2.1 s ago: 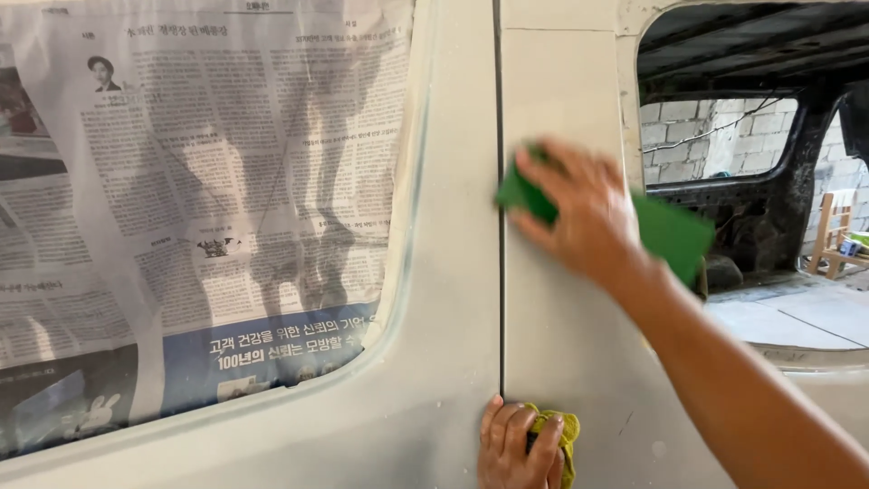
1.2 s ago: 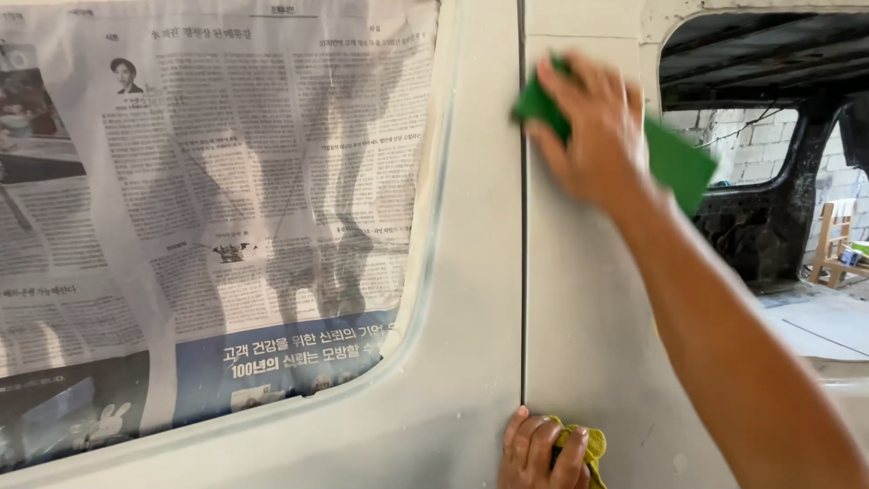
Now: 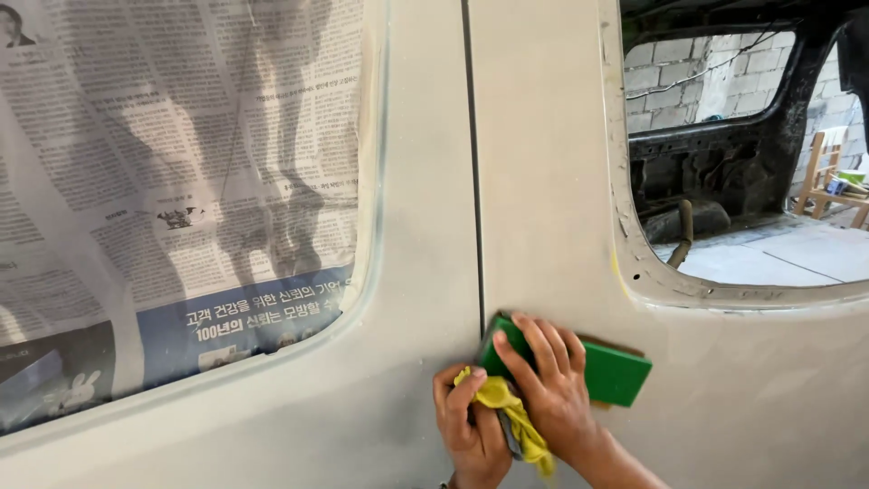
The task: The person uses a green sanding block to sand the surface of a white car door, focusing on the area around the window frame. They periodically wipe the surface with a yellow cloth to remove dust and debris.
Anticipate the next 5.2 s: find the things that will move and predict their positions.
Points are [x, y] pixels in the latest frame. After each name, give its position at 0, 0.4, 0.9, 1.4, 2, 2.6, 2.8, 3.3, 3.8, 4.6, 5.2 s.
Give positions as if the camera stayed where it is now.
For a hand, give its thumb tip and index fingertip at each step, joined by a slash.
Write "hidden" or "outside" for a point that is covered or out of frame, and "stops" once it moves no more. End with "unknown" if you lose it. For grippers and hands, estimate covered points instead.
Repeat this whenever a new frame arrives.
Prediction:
green sanding block: [565, 361] [568, 382] [648, 368] [692, 244] [703, 302] [691, 234] [731, 402] [733, 421] [728, 355] [708, 319] [718, 335]
yellow cloth bunched with a gray pad: [506, 414] [500, 425] [542, 325] [588, 177] [592, 192] [611, 207] [645, 272] [644, 335] [642, 324] [650, 313] [646, 313]
left hand: [480, 399]/[479, 379] [469, 410]/[472, 389] [540, 295]/[536, 259] [573, 138]/[584, 80] [572, 154]/[582, 101] [592, 175]/[608, 115] [637, 232]/[649, 166] [638, 313]/[646, 243] [631, 302]/[646, 244] [632, 299]/[642, 239] [628, 299]/[636, 240]
right hand: [504, 357]/[503, 314] [505, 375]/[515, 330] [578, 343]/[611, 294] [607, 222]/[643, 159] [618, 285]/[641, 223] [614, 216]/[656, 158] [654, 380]/[686, 334] [675, 404]/[708, 358] [652, 346]/[682, 299] [634, 321]/[660, 267] [642, 333]/[669, 279]

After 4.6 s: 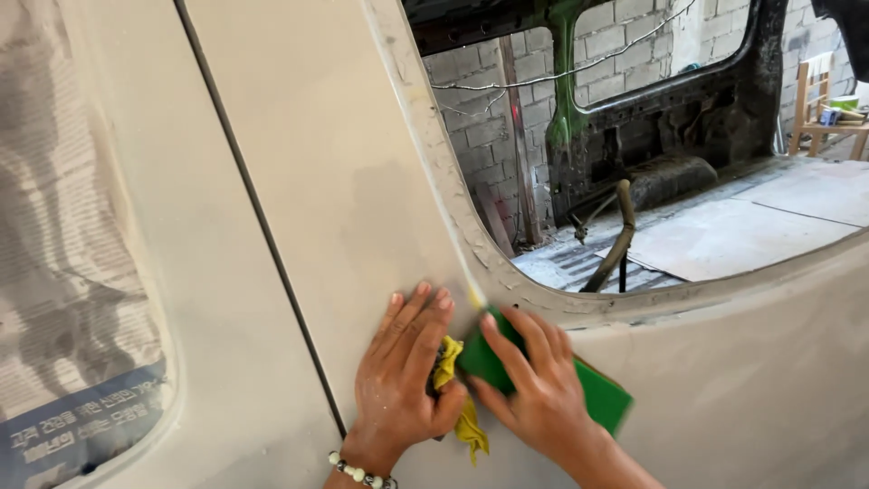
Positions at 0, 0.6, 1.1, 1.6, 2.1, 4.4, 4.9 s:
green sanding block: [546, 372] [557, 391] [579, 411] [591, 398] [560, 355] [378, 403] [395, 465]
right hand: [473, 378]/[484, 317] [484, 392]/[495, 331] [506, 404]/[520, 349] [510, 397]/[516, 329] [496, 365]/[498, 292] [347, 410]/[358, 374] [371, 452]/[373, 428]

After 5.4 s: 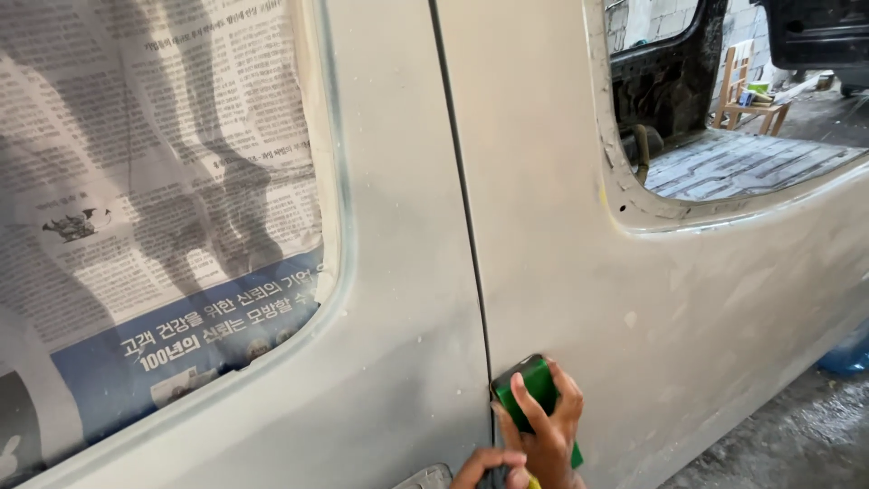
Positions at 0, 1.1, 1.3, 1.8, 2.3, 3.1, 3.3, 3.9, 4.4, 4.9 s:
green sanding block: [538, 413] [600, 364] [590, 390] [545, 447] [523, 445] [541, 390] [607, 327] [610, 364] [705, 306] [653, 315]
yellow cloth bunched with a gray pad: [531, 482] [547, 381] [532, 318] [515, 309] [505, 314] [505, 310] [509, 310] [608, 283] [619, 293] [622, 286]
left hand: [522, 487]/[510, 479] [545, 398]/[584, 366] [527, 329]/[556, 278] [511, 326]/[529, 267] [504, 326]/[518, 268] [503, 324]/[523, 267] [504, 332]/[526, 271] [604, 300]/[623, 251] [610, 309]/[636, 256] [611, 310]/[663, 245]
right hand: [501, 394]/[515, 371] [558, 361]/[576, 327] [548, 380]/[570, 347] [513, 423]/[533, 397] [497, 422]/[516, 396] [535, 344]/[561, 317] [603, 282]/[640, 259] [609, 311]/[642, 284] [695, 250]/[729, 227] [660, 265]/[691, 239]

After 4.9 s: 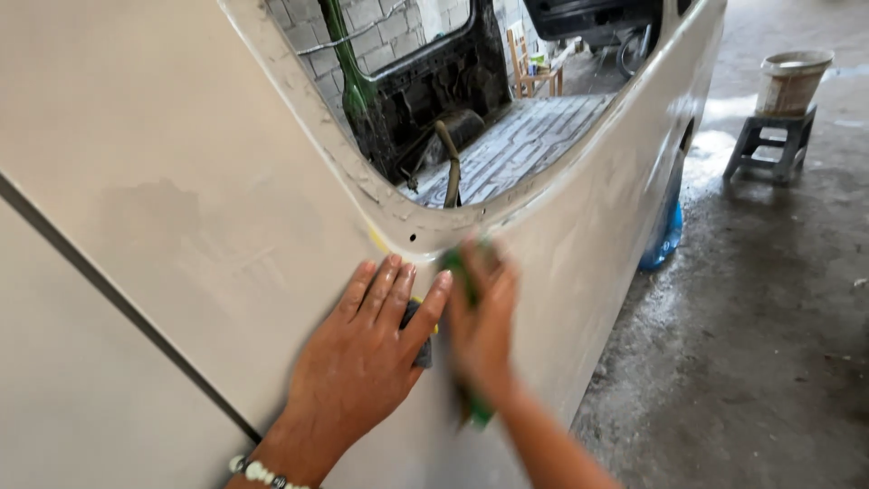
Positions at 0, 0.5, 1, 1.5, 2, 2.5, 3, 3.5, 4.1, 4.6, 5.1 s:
green sanding block: [471, 333] [475, 349] [523, 311] [522, 322] [455, 406] outside [399, 466] [458, 387] outside outside [467, 400]
yellow cloth bunched with a gray pad: [420, 331] [426, 334] [428, 328] [434, 339] [423, 353] [339, 402] [348, 401] [352, 409] [356, 399] stops
left hand: [421, 358]/[440, 276] [421, 356]/[434, 281] [428, 355]/[450, 290] [425, 335]/[435, 301] [420, 379]/[426, 351] [341, 425]/[351, 386] [342, 426]/[352, 396] [341, 431]/[352, 407] [344, 419]/[353, 398] [348, 416]/[355, 394] [350, 425]/[357, 410]
right hand: [462, 278]/[479, 244] [470, 305]/[486, 268] [508, 270]/[527, 244] [520, 280]/[540, 262] [458, 362]/[476, 333] [361, 469]/[375, 427] [388, 437]/[418, 408] [437, 348]/[459, 333] outside outside [452, 380]/[471, 361]

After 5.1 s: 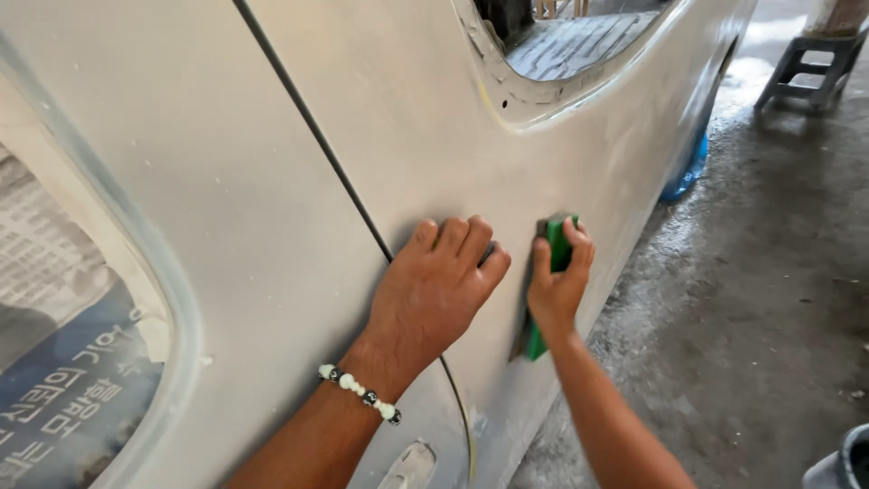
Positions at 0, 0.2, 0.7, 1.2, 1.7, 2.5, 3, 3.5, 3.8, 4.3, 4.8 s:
green sanding block: [546, 288] [492, 357] [529, 329] [546, 306] [558, 279] [575, 292] [600, 211] [617, 179] [595, 198] [630, 144] [634, 136]
yellow cloth bunched with a gray pad: [486, 253] [483, 260] [488, 265] [488, 262] [490, 263] [517, 273] [545, 208] [567, 155] [585, 153] [604, 144] [615, 132]
left hand: [475, 280]/[482, 267] [474, 279]/[482, 259] [473, 281]/[485, 263] [474, 278]/[487, 261] [477, 281]/[489, 263] [499, 266]/[512, 233] [604, 131]/[595, 129] [567, 131]/[563, 121] [578, 144]/[580, 125] [598, 134]/[603, 114] [613, 134]/[614, 111]
right hand: [531, 270]/[553, 252] [485, 340]/[505, 315] [523, 288]/[545, 268] [539, 265]/[577, 237] [551, 249]/[581, 222] [570, 253]/[600, 225] [590, 183]/[619, 158] [613, 148]/[635, 144] [585, 166]/[614, 132] [623, 115]/[646, 95] [629, 112]/[653, 90]

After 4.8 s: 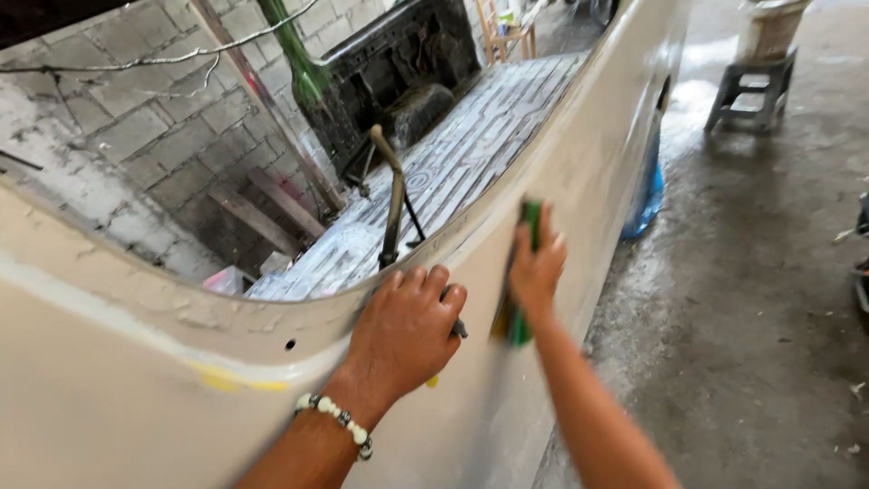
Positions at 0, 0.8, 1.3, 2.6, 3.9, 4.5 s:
green sanding block: [523, 274] [538, 300] [536, 302] [514, 310] [523, 282] [536, 262]
yellow cloth bunched with a gray pad: [455, 330] [476, 324] [478, 326] [488, 315] hidden hidden
left hand: [452, 332]/[451, 302] [466, 319]/[470, 293] [468, 323]/[471, 296] [479, 306]/[484, 283] [522, 240]/[522, 228] [525, 219]/[528, 208]
right hand: [513, 247]/[539, 217] [526, 295]/[562, 272] [517, 307]/[554, 288] [507, 325]/[536, 294] [514, 290]/[542, 259] [526, 274]/[551, 248]

